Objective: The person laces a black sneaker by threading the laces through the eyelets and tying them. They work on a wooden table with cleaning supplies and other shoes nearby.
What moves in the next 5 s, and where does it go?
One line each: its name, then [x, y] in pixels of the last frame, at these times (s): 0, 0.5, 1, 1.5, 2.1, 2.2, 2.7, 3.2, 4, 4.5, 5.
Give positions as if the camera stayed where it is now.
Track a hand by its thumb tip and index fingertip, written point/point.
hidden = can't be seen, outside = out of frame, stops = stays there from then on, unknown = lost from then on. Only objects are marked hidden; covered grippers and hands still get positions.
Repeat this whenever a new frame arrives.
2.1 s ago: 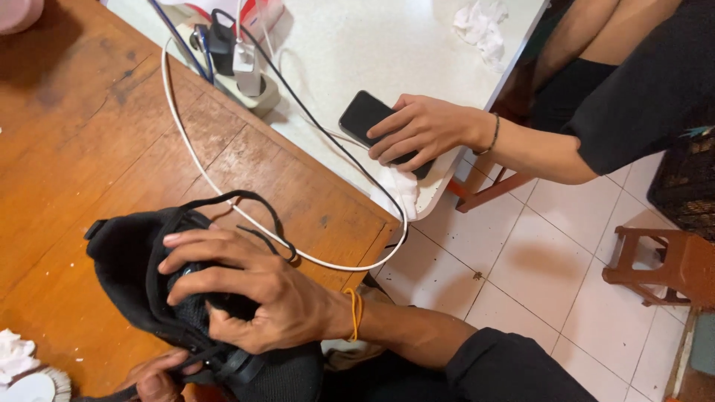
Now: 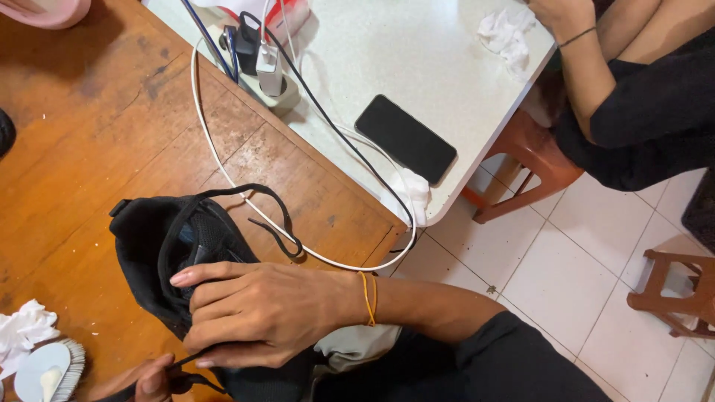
black sneaker: [195, 268] [193, 277] [220, 282] [246, 263] [246, 263] [246, 263] [247, 268] [257, 276] [247, 263] [248, 264] [255, 256]
black shoelace: [190, 360] [181, 364] [156, 365] outside outside [147, 391] [158, 357] [163, 359] [152, 365] [164, 361] [181, 359]
right hand: [201, 361]/[192, 350] [191, 365]/[183, 354] [207, 337]/[191, 339] [191, 392]/[197, 376] outside [195, 378]/[213, 373] [173, 312]/[147, 328] [188, 294]/[146, 298] [168, 356]/[58, 298] [153, 360]/[70, 318] [196, 340]/[135, 337]

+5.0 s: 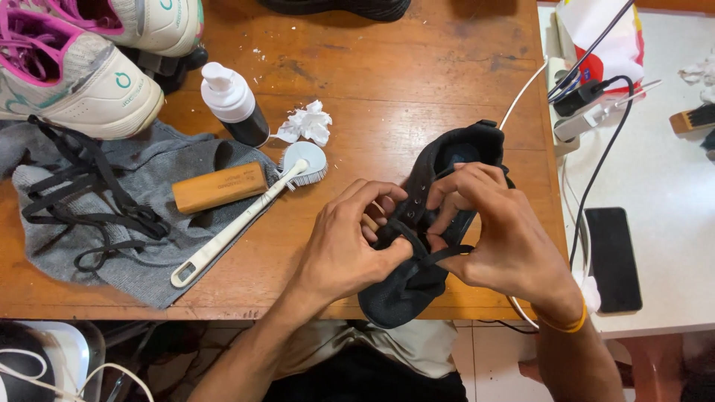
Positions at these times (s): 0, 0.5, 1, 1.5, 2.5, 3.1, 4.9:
black sneaker: [430, 226] [430, 223] [432, 232] [425, 230] [432, 231] [433, 230] [450, 232]
black shoelace: [425, 251] [471, 240] [494, 260] [491, 272] [496, 258] [498, 264] [507, 179]
left hand: [400, 240]/[407, 201] [405, 236]/[405, 199] [470, 231]/[474, 228] [471, 229]/[479, 242] [458, 198]/[449, 182] [449, 199]/[441, 183] [481, 141]/[490, 160]
right hand: [439, 250]/[434, 213] [531, 280]/[565, 250] [546, 275]/[569, 273] [544, 271]/[549, 212] [664, 285]/[653, 288] [702, 320]/[693, 325] [549, 174]/[554, 165]

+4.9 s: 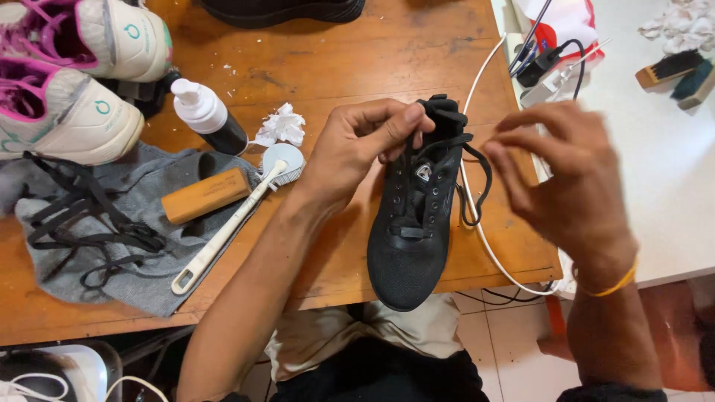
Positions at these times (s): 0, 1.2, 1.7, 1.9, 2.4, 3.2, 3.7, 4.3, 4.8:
black sneaker: [416, 207] [416, 207] [416, 207] [416, 207] [418, 208] [446, 195] [446, 195] [442, 208] [428, 212]
black shoelace: [447, 145] [423, 221] [452, 227] [462, 225] [472, 220] [502, 223] [514, 219] [504, 239] [514, 236]
left hand: [416, 113]/[431, 131] [346, 97]/[357, 110] [309, 91]/[310, 85] [365, 163]/[345, 160] [385, 219]/[387, 216] [519, 261]/[512, 202] [515, 218]/[500, 243] [427, 208]/[466, 199] [431, 207]/[426, 216]
right hand: [494, 138]/[496, 129] [486, 232]/[503, 218] [663, 238]/[649, 229] [673, 217]/[650, 220] [681, 200]/[654, 219] outside/[699, 255] outside outside unknown

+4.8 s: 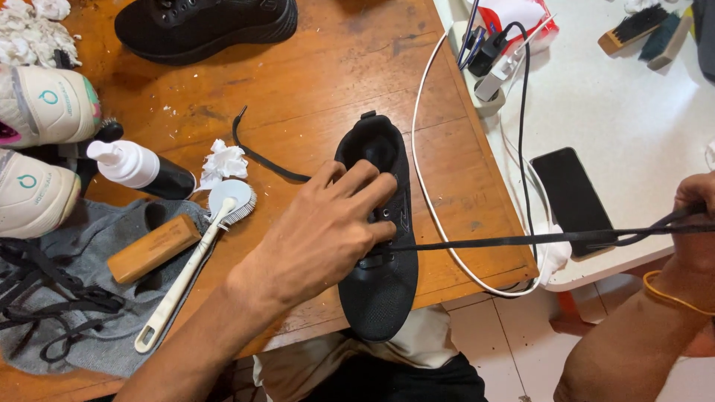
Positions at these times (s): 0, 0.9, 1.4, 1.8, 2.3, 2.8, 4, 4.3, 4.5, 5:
black sneaker: [378, 229] [378, 209] [378, 209] [378, 209] [378, 209] [378, 209] [391, 215] [395, 212] [397, 214] [393, 218]
black shoelace: [468, 244] [482, 240] [470, 304] [434, 255] [457, 278] [419, 257] [413, 248] [405, 238] [404, 243] [400, 243]
left hand: [380, 223]/[378, 233] [469, 269]/[473, 220] [448, 331]/[452, 293] [427, 282]/[432, 219] [451, 280]/[459, 267] [447, 266]/[449, 257] [401, 239]/[393, 232] [396, 237]/[388, 235] [385, 242]/[387, 231] [377, 236]/[373, 232]

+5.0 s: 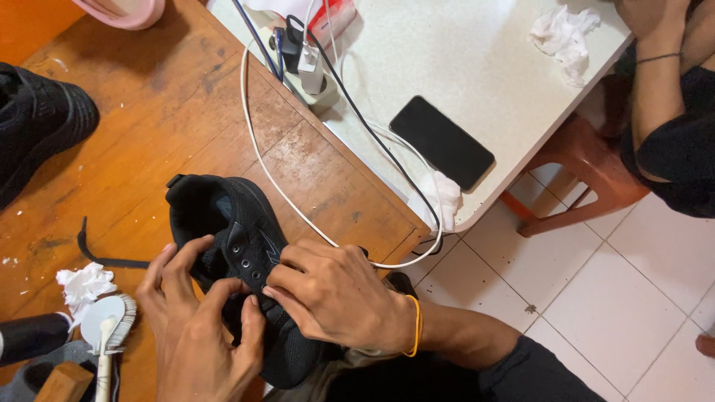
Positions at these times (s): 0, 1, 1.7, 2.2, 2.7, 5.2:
black sneaker: [246, 277] [239, 291] [237, 288] [241, 286] [237, 292] [246, 284]
black shoelace: [266, 296] [234, 299] [195, 309] [230, 312] [144, 320] [98, 375]
left hand: [247, 298]/[245, 294] [216, 293]/[213, 303] [154, 301]/[150, 301] [204, 336]/[207, 287] [32, 313]/[44, 327] outside
right hand: [266, 289]/[283, 289] [218, 281]/[224, 267] [220, 271]/[241, 270] [207, 261]/[217, 263] [209, 265]/[253, 266] [219, 345]/[224, 324]

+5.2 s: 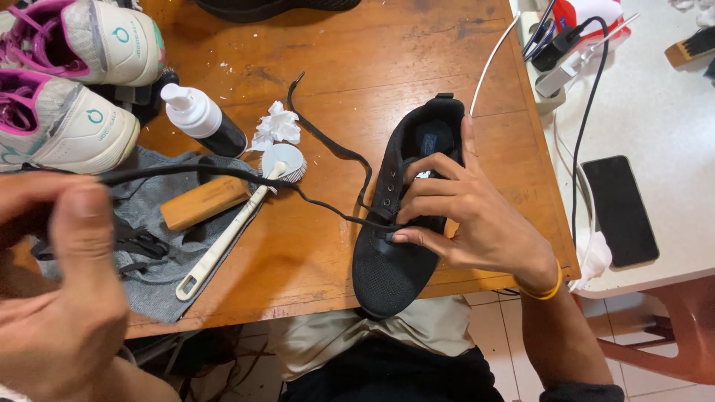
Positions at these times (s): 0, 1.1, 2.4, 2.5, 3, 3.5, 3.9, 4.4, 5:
black shoelace: [307, 199] [375, 206] [417, 218] [429, 211] [450, 200] [458, 159] [465, 173] [483, 188] [440, 213]
left hand: [79, 175]/[89, 191] [404, 229]/[408, 209] [353, 232]/[359, 231] [379, 240]/[381, 236] [421, 212]/[414, 200] [425, 156]/[426, 145] [485, 158]/[498, 144] [521, 210]/[511, 197] [500, 238]/[493, 238]
right hand: [392, 241]/[401, 228] [404, 212]/[409, 197] [613, 194]/[586, 210] [619, 190]/[597, 195] [598, 178]/[590, 190] [591, 146]/[571, 152] [498, 204]/[468, 180] [517, 203]/[498, 199] [520, 210]/[516, 210]

